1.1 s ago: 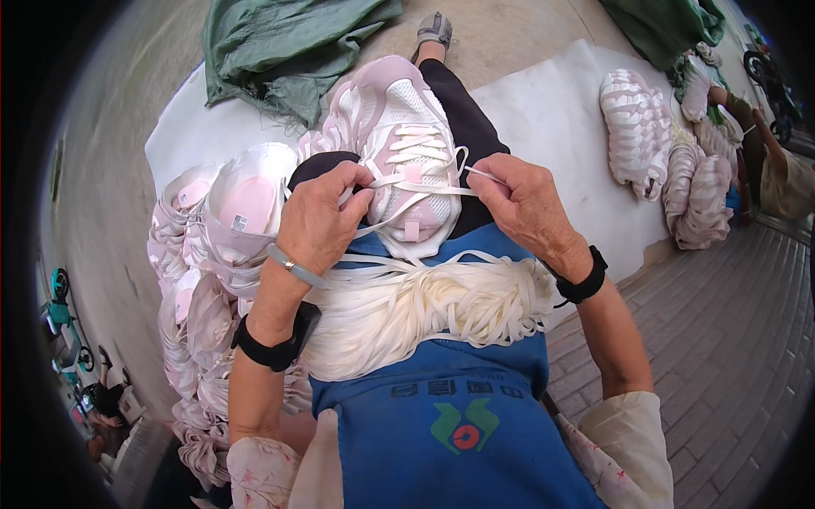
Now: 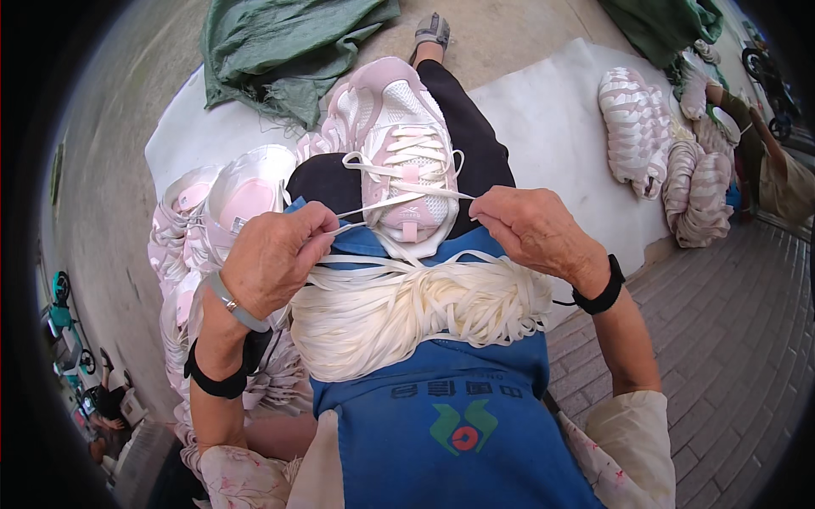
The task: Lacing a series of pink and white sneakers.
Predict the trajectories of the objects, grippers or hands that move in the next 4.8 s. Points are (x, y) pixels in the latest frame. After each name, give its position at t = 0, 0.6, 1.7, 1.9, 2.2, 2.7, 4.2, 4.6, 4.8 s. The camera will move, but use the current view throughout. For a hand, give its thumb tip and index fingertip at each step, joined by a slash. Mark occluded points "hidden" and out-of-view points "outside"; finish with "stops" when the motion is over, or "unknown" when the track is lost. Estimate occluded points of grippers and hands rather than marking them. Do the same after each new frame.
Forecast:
white shoelace: (410, 188) (406, 182) (409, 175) (411, 175) (412, 174) (411, 176) (406, 161) (400, 162) (413, 168)
left hand: (327, 235)/(326, 232) (307, 210)/(303, 206) (353, 194)/(353, 194) (356, 189)/(352, 190) (361, 188)/(355, 190) (360, 191)/(353, 196) (369, 203)/(375, 186) (380, 206)/(390, 191) (383, 206)/(390, 192)
right hand: (488, 216)/(480, 209) (492, 190)/(485, 182) (475, 190)/(470, 183) (470, 190)/(468, 186) (463, 190)/(466, 192) (471, 206)/(477, 200) (451, 206)/(452, 195) (416, 201)/(420, 172) (449, 198)/(452, 172)

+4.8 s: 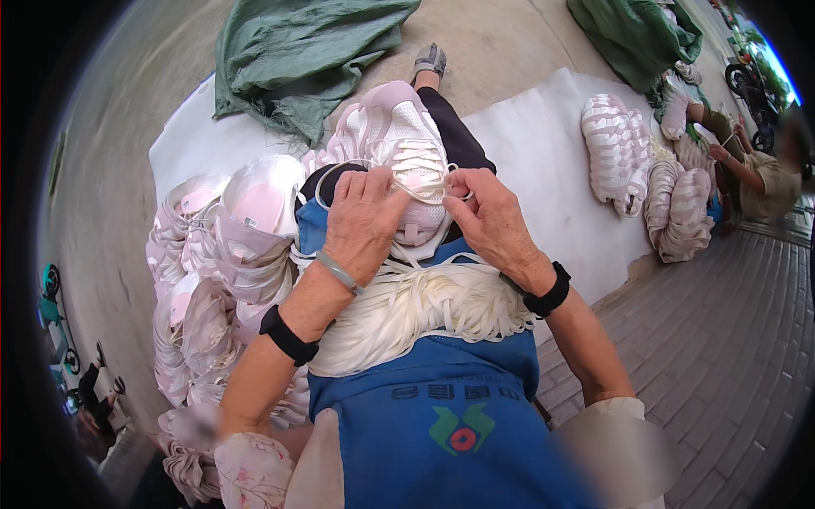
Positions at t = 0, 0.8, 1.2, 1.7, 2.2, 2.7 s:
pink and white sneaker upper: (261, 201) (261, 201) (261, 201) (261, 201) (322, 139) (246, 261)
left hand: (390, 210)/(397, 198) (396, 132)/(386, 120) (410, 253)/(405, 245) (448, 248)/(431, 249) (254, 114)/(289, 110) (211, 300)/(221, 269)
right hand: (447, 205)/(450, 183) (466, 152)/(464, 145) (425, 137)/(440, 150) (478, 121)/(437, 130) (441, 149)/(422, 155) (430, 172)/(422, 167)

